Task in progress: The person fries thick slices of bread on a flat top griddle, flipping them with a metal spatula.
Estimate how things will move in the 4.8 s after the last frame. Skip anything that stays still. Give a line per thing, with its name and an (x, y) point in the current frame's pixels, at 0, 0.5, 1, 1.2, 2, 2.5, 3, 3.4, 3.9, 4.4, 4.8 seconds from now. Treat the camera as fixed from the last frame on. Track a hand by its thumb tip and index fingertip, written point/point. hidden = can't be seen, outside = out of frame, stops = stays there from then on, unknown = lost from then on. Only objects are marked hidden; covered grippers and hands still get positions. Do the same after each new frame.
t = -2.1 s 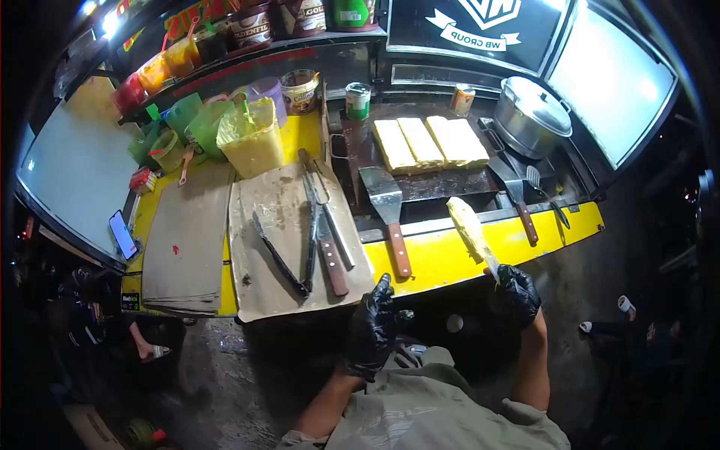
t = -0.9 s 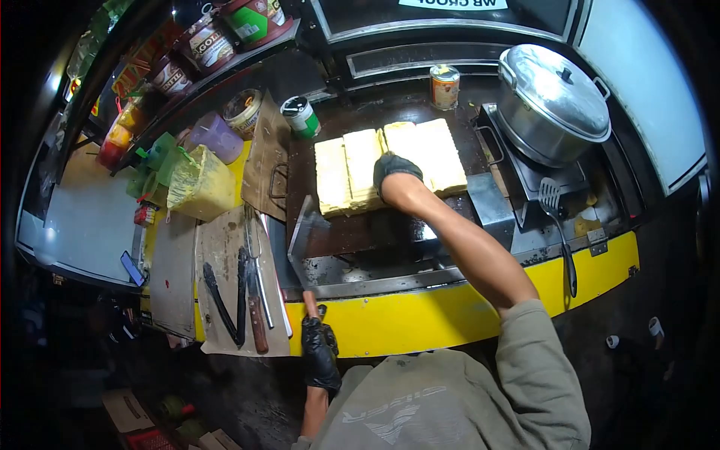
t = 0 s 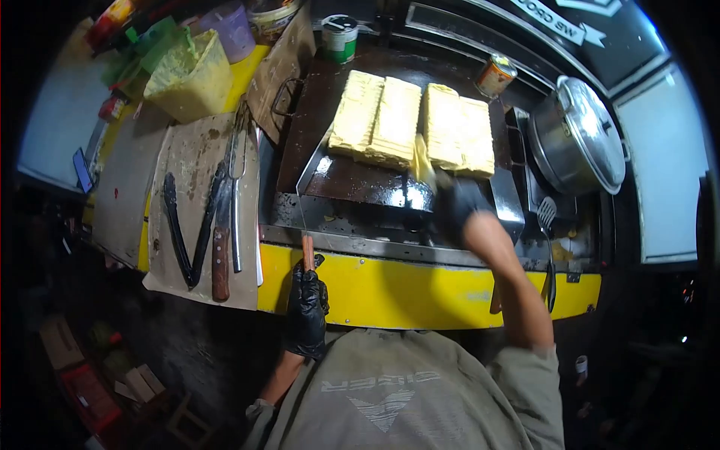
butter-coated plastic spreader: (422, 165) (465, 139) (435, 120) (433, 113) (437, 73) (473, 55) (478, 83) (485, 94) (485, 167) (466, 175) (429, 174)
metal spatula with orange-brown handle: (303, 197) (286, 202) (414, 221) (413, 188) (411, 166) (410, 169) (408, 181) (410, 181) (421, 134) (341, 129) (328, 146)
left hand: (312, 276)/(320, 263) (302, 292)/(301, 273) (396, 291)/(386, 262) (402, 263)/(394, 237) (407, 255)/(391, 228) (394, 263)/(386, 234) (378, 282)/(375, 256) (374, 280)/(372, 252) (361, 187)/(367, 172) (295, 215)/(306, 207) (286, 208)/(296, 217)
right hand: (438, 197)/(437, 186) (530, 195)/(509, 179) (486, 80)/(467, 82) (455, 72)/(438, 81) (457, 44)/(448, 40) (509, 52)/(501, 42) (516, 87)/(508, 77) (522, 107)/(516, 98) (541, 175)/(529, 161) (525, 194)/(513, 177) (474, 185)/(478, 174)

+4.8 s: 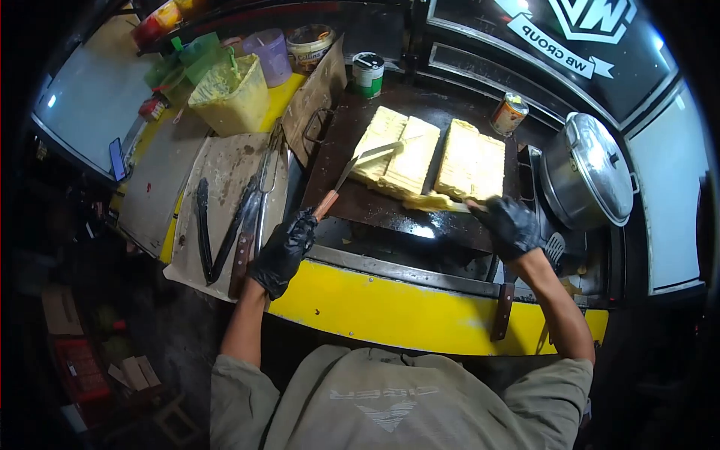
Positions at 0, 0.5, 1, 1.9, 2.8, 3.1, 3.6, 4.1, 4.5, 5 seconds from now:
butter-coated plastic spreader: (436, 202) (407, 196) (440, 121) (363, 105) (390, 152) (465, 153) (436, 208) (396, 194) (422, 186) (425, 181)
metal spatula with orange-brown handle: (349, 171) (303, 166) (312, 180) (298, 194) (316, 189) (319, 192) (321, 212) stops
left hand: (308, 221)/(316, 230) (270, 237)/(283, 237) (287, 247)/(302, 247) (283, 266)/(295, 267) (300, 254)/(316, 259) (298, 257)/(312, 264) (302, 276)/(321, 281) stops
right hand: (476, 214)/(481, 205) (448, 215)/(453, 204) (478, 128)/(474, 124) (394, 92)/(390, 92) (440, 172)/(432, 158) (484, 193)/(485, 183) (442, 252)/(441, 248) (445, 229)/(440, 207) (444, 238)/(445, 217) (454, 249)/(450, 206)

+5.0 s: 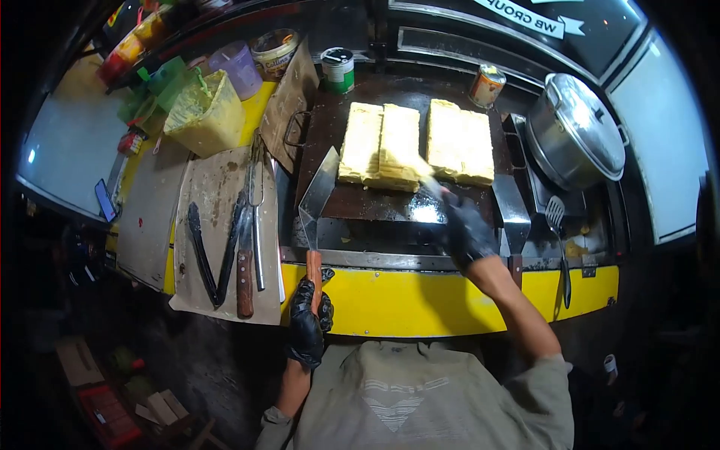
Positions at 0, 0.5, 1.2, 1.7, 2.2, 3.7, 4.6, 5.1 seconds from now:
butter-coated plastic spreader: (414, 166) (396, 160) (185, 95) hidden hidden hidden hidden hidden
metal spatula with orange-brown handle: (312, 214) (307, 211) (282, 227) (277, 201) (412, 165) (486, 117) (432, 198) (424, 144)
metal spatula with dark brown handle: (514, 227) (514, 227) (514, 227) (514, 227) (516, 227) (560, 180) (542, 227) (558, 174)
thick buttered bread block: (460, 142) (460, 142) (460, 142) (460, 142) (460, 142) (504, 156) (496, 169) (485, 150)
left hand: (305, 284)/(326, 282) (298, 283)/(320, 279) (262, 295)/(286, 296) (268, 290)/(289, 276) (384, 241)/(380, 220) (442, 128)/(443, 124) (424, 264)/(431, 257) (403, 213)/(414, 215)
right hand: (455, 230)/(444, 188) (429, 218)/(422, 180) (206, 86)/(209, 82) (444, 215)/(470, 173) (517, 290)/(528, 278) (637, 215)/(618, 197) (552, 300)/(559, 279) (586, 265)/(595, 239)

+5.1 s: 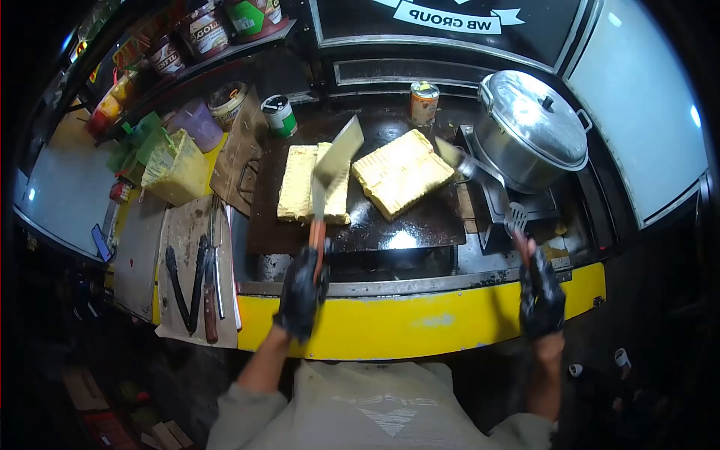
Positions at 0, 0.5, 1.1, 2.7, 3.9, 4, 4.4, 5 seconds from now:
metal spatula with orange-brown handle: (324, 180) (361, 257) (341, 226) (253, 181) (262, 205) (271, 203) (284, 203) (281, 217)
metal spatula with dark brown handle: (486, 180) (431, 140) (484, 208) (349, 160) (327, 249) (328, 242) (328, 224) (327, 199)
thick buttered bread block: (309, 184) (309, 184) (309, 184) (310, 169) (309, 187) (309, 187) (320, 178) (313, 168)
left hand: (309, 246)/(324, 246) (349, 312)/(373, 316) (344, 287)/(359, 280) (217, 197)/(233, 180) (252, 262)/(245, 247) (259, 260)/(250, 245) (276, 259)/(266, 240) (281, 252)/(299, 264)
right hand: (527, 276)/(530, 245) (483, 142)/(462, 128) (520, 266)/(522, 239) (377, 154)/(375, 149) (367, 290)/(357, 284) (358, 279)/(351, 269) (335, 248)/(333, 251) (328, 259)/(339, 223)

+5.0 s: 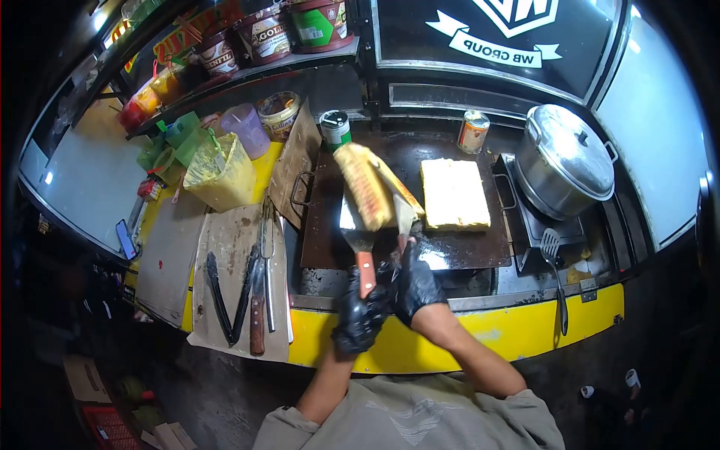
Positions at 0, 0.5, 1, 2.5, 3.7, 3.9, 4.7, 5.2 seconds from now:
metal spatula with orange-brown handle: (358, 234) (322, 248) (315, 239) (325, 245) (442, 202) (463, 169) (447, 178) (312, 224)
metal spatula with dark brown handle: (404, 219) (414, 218) (419, 213) (533, 267) (509, 237) (539, 190) (528, 249) (549, 251)
thick buttered bread block: (454, 193) (454, 193) (454, 193) (454, 193) (456, 191) (463, 159) (458, 194) (458, 195)
left hand: (355, 268)/(375, 280) (286, 282)/(300, 303) (307, 282)/(328, 294) (340, 308)/(351, 302) (412, 234)/(417, 219) (437, 176)/(427, 181) (396, 210)/(409, 207) (301, 285)/(315, 281)
right hand: (402, 277)/(412, 243) (429, 275)/(430, 239) (429, 271)/(433, 241) (545, 327)/(544, 314) (554, 250)/(531, 233) (602, 168)/(589, 154) (598, 258)/(576, 249) (551, 325)/(561, 299)

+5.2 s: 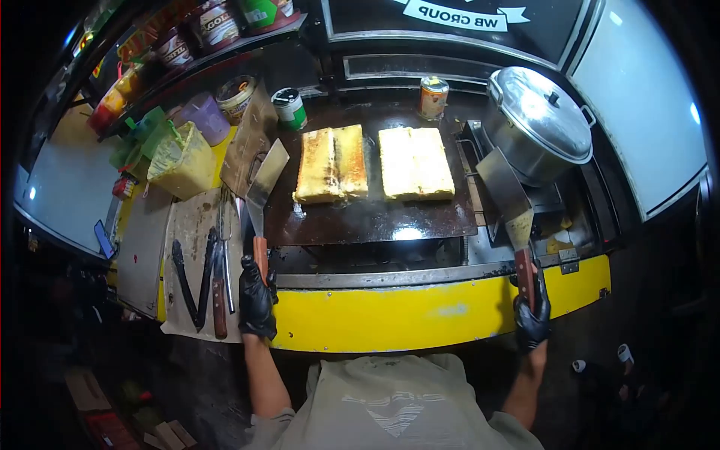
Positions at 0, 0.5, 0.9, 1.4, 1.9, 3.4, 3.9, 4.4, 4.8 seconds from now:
metal spatula with orange-brown handle: (258, 200) (267, 201) (270, 194) (264, 206) (266, 208) (252, 238) (263, 226) (245, 252) (257, 270)
metal spatula with dark brown handle: (515, 216) (399, 195) (370, 177) (363, 189) (367, 192) (363, 112) (362, 117) (333, 96) (284, 137)
left hand: (249, 262)/(266, 258) (259, 255)/(269, 238) (258, 243)/(271, 232) (260, 252)/(277, 256) (260, 258)/(285, 257) (260, 298)/(270, 299) (263, 285)/(274, 272) (252, 312)/(263, 296) (294, 389)/(294, 395)
right hand: (523, 299)/(533, 270) (411, 277)/(422, 240) (373, 243)/(375, 206) (375, 268)/(375, 227) (388, 274)/(381, 230) (390, 120)/(384, 114) (394, 119)/(387, 115) (365, 101)/(337, 94) (326, 130)/(299, 133)

